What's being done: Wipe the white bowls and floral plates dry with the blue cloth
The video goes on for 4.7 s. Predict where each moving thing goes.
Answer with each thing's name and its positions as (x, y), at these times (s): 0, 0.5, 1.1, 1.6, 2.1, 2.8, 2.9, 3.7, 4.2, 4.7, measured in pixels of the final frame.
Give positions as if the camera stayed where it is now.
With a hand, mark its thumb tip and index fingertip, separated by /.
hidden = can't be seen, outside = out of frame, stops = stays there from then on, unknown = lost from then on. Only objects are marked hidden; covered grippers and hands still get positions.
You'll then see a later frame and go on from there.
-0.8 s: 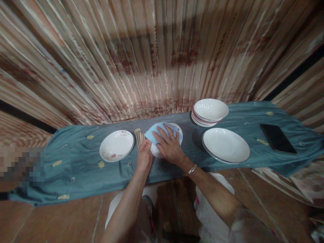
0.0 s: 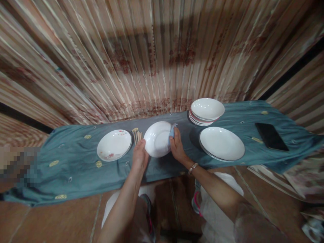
blue cloth: (172, 133) (175, 126) (172, 128) (170, 127) (168, 128) (173, 132) (174, 132) (173, 128) (170, 128) (158, 132)
left hand: (146, 139)/(145, 141) (150, 138)/(152, 137) (147, 138)/(147, 136) (147, 138)/(148, 140) stops
right hand: (171, 137)/(173, 127) (174, 133)/(173, 122) (171, 135)/(172, 123) (169, 138)/(169, 122) (164, 138)/(163, 125) (170, 139)/(172, 129) (171, 138)/(172, 128) (171, 137)/(171, 120) (168, 138)/(168, 120) (153, 144)/(148, 133)

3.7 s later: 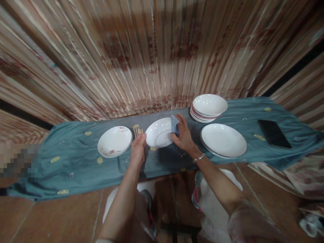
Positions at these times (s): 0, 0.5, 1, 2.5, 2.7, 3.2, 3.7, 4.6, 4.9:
white shallow bowl: (160, 132) (160, 134) (159, 133) (153, 133) (152, 133) (154, 132) (160, 131) stops
blue cloth: (175, 124) (172, 124) (159, 128) (170, 138) (167, 140) (159, 144) (162, 134) (168, 138) (164, 143)
left hand: (146, 133)/(146, 136) (149, 136)/(149, 137) (149, 136)/(148, 136) (141, 130)/(141, 130) (139, 130)/(140, 130) (144, 129)/(143, 132) (153, 130)/(151, 134) stops
right hand: (172, 133)/(172, 117) (169, 135)/(169, 117) (155, 141)/(149, 129) (163, 144)/(166, 134) (159, 152)/(163, 138) (152, 160)/(153, 141) (155, 148)/(157, 130) (161, 150)/(162, 140) (158, 159)/(162, 139)

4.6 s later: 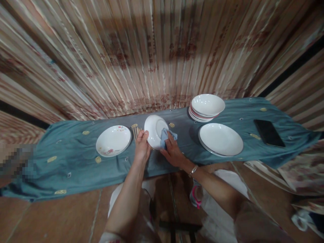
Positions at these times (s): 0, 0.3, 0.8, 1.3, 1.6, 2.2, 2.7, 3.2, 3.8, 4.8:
white shallow bowl: (156, 132) (157, 131) (161, 130) (160, 132) (159, 131) (158, 132) (157, 131) (161, 129) (161, 133) (163, 129)
blue cloth: (167, 138) (163, 142) (163, 133) (168, 125) (169, 128) (167, 139) (163, 145) (160, 133) (159, 120) (174, 129)
left hand: (150, 129)/(147, 134) (151, 129)/(148, 132) (156, 131)/(154, 134) (155, 132)/(154, 134) (154, 131)/(153, 134) (151, 129)/(149, 133) (150, 129)/(148, 133) (154, 131)/(153, 132) (157, 134)/(156, 135) (156, 135)/(155, 136)
right hand: (160, 149)/(161, 139) (157, 158)/(161, 138) (155, 146)/(160, 127) (164, 131)/(167, 119) (165, 133)/(168, 124) (161, 149)/(166, 134) (156, 161)/(161, 144) (153, 147)/(153, 132) (159, 129)/(156, 117) (176, 119)/(172, 118)

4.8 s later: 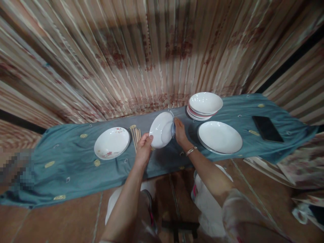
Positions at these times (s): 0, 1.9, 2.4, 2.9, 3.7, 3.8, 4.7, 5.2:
white shallow bowl: (161, 130) (160, 132) (165, 131) (163, 132) (153, 133) (151, 133) (159, 132) (161, 134)
blue cloth: (173, 128) (177, 130) (179, 123) (174, 121) (166, 128) (165, 130) (159, 134) (170, 126)
left hand: (154, 135)/(153, 136) (146, 133)/(145, 134) (150, 132)/(148, 130) (150, 131)/(149, 135) (139, 132)/(141, 128) (137, 133)/(139, 128) (152, 132)/(152, 130) (158, 135)/(159, 132)
right hand: (175, 118)/(171, 118) (179, 126)/(173, 126) (181, 122)/(175, 119) (176, 124)/(171, 117) (167, 131)/(167, 122) (165, 137)/(166, 125) (155, 141)/(152, 128) (169, 125)/(168, 118)

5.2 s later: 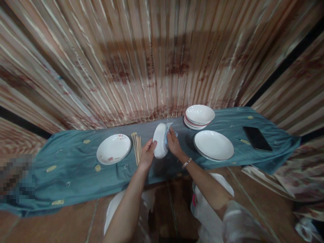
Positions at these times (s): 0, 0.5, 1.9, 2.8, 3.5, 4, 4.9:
blue cloth: (169, 134) (168, 142) (166, 141) (162, 145) (168, 136) (168, 143) (163, 143)
right hand: (168, 133)/(167, 126) (164, 147)/(166, 139) (162, 145)/(163, 135) (161, 155)/(161, 140) (167, 138)/(167, 129) (165, 149)/(167, 140) (158, 156)/(156, 141)

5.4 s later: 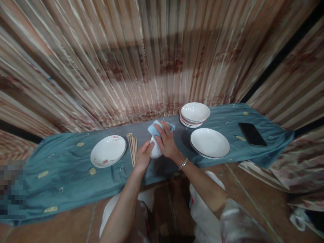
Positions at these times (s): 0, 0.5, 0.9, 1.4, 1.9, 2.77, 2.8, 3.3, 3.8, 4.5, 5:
white shallow bowl: (157, 142) (158, 141) (157, 141) (160, 138) (158, 139) (148, 142) (148, 142) (147, 142) (148, 142) (146, 139) (143, 139)
blue cloth: (158, 128) (162, 127) (167, 138) (170, 135) (167, 125) (158, 131) (158, 131) (160, 141) (162, 137) (158, 150) (152, 164)
left hand: (155, 142)/(157, 139) (154, 143)/(157, 140) (152, 143)/(155, 140) (153, 145)/(155, 142) (152, 151)/(150, 140) (142, 141)/(140, 140) (142, 141)/(140, 140) (139, 142)/(136, 141) (139, 142)/(137, 142) (136, 139)/(134, 140) (137, 138)/(133, 140)
right hand: (156, 137)/(154, 125) (165, 126)/(161, 122) (167, 128)/(163, 129) (171, 125)/(167, 127) (168, 126)/(166, 122) (158, 135)/(156, 125) (158, 134)/(157, 126) (160, 136)/(159, 130) (164, 133)/(161, 130) (158, 144)/(155, 141) (150, 157)/(149, 161)

